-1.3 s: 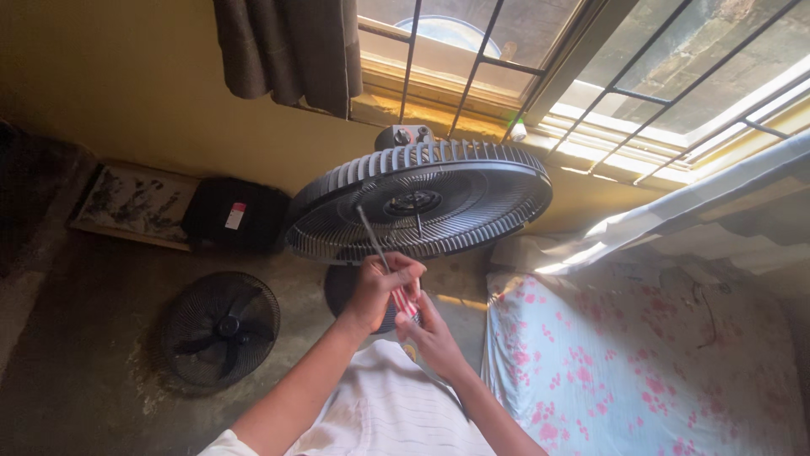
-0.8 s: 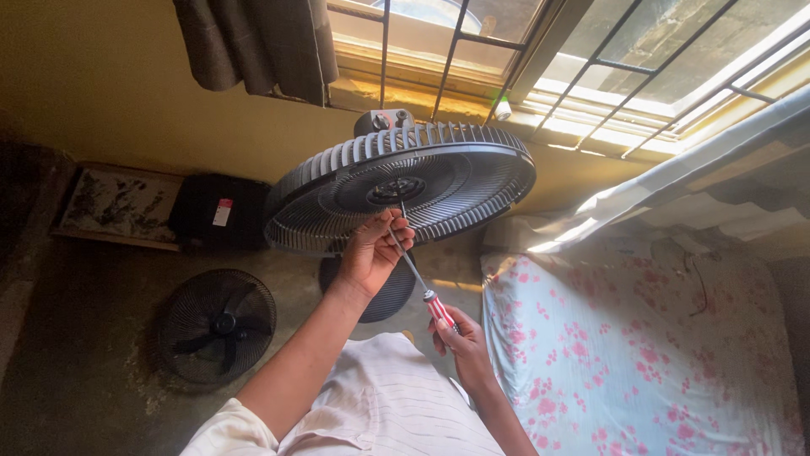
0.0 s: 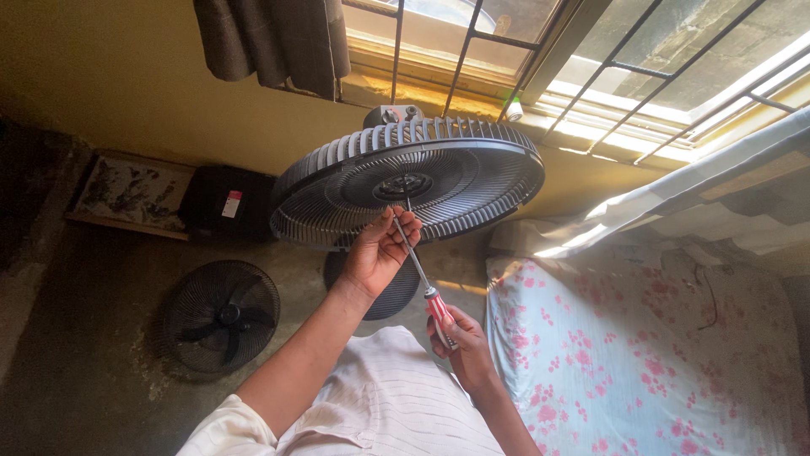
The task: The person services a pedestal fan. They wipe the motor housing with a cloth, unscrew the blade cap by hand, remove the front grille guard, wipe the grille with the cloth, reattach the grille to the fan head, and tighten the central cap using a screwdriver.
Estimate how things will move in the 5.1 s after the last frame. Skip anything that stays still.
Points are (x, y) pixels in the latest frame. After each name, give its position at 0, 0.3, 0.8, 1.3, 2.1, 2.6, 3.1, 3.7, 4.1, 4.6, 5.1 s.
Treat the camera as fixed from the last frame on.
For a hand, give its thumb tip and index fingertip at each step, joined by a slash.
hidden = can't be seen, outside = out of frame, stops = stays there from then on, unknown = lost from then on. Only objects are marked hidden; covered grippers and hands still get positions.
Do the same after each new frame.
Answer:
red-handled screwdriver: (427, 284) (422, 290) (416, 282) (438, 271) (432, 268) (434, 265) (437, 260) (439, 256) (439, 253) (439, 249) (436, 246)
left hand: (386, 213)/(396, 213) (385, 218)/(396, 216) (374, 235)/(368, 224) (298, 192)/(292, 173) (299, 193)/(290, 172) (299, 201)/(290, 179) (299, 201)/(291, 180) (299, 203)/(290, 182) (298, 203)/(289, 183) (297, 201)/(288, 182) (293, 240)/(269, 214)
right hand: (446, 318)/(429, 313) (443, 321)/(419, 318) (423, 321)/(414, 300) (442, 303)/(434, 288) (436, 298)/(429, 284) (437, 294)/(431, 281) (439, 288)/(433, 276) (440, 283)/(434, 271) (441, 279)/(434, 267) (434, 275)/(445, 271) (447, 265)/(431, 270)

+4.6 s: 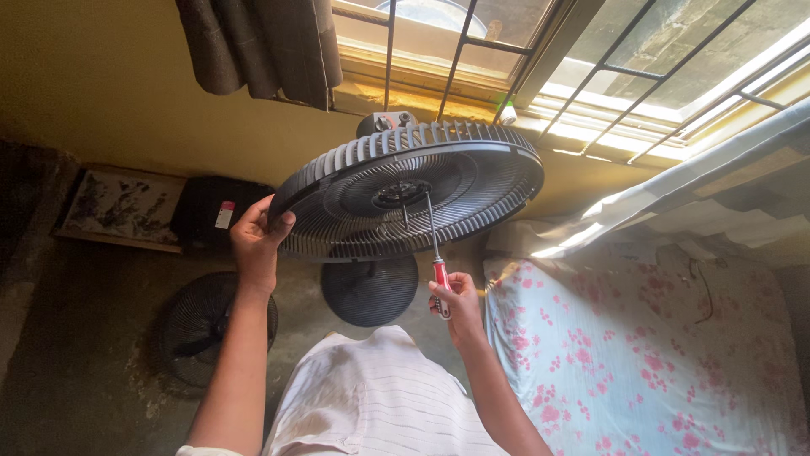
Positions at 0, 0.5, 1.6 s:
left hand: (293, 215)/(284, 195) (290, 253)/(265, 227) (391, 270)/(402, 267)
right hand: (434, 283)/(445, 278) (446, 272)/(431, 278) (441, 263)/(432, 273)

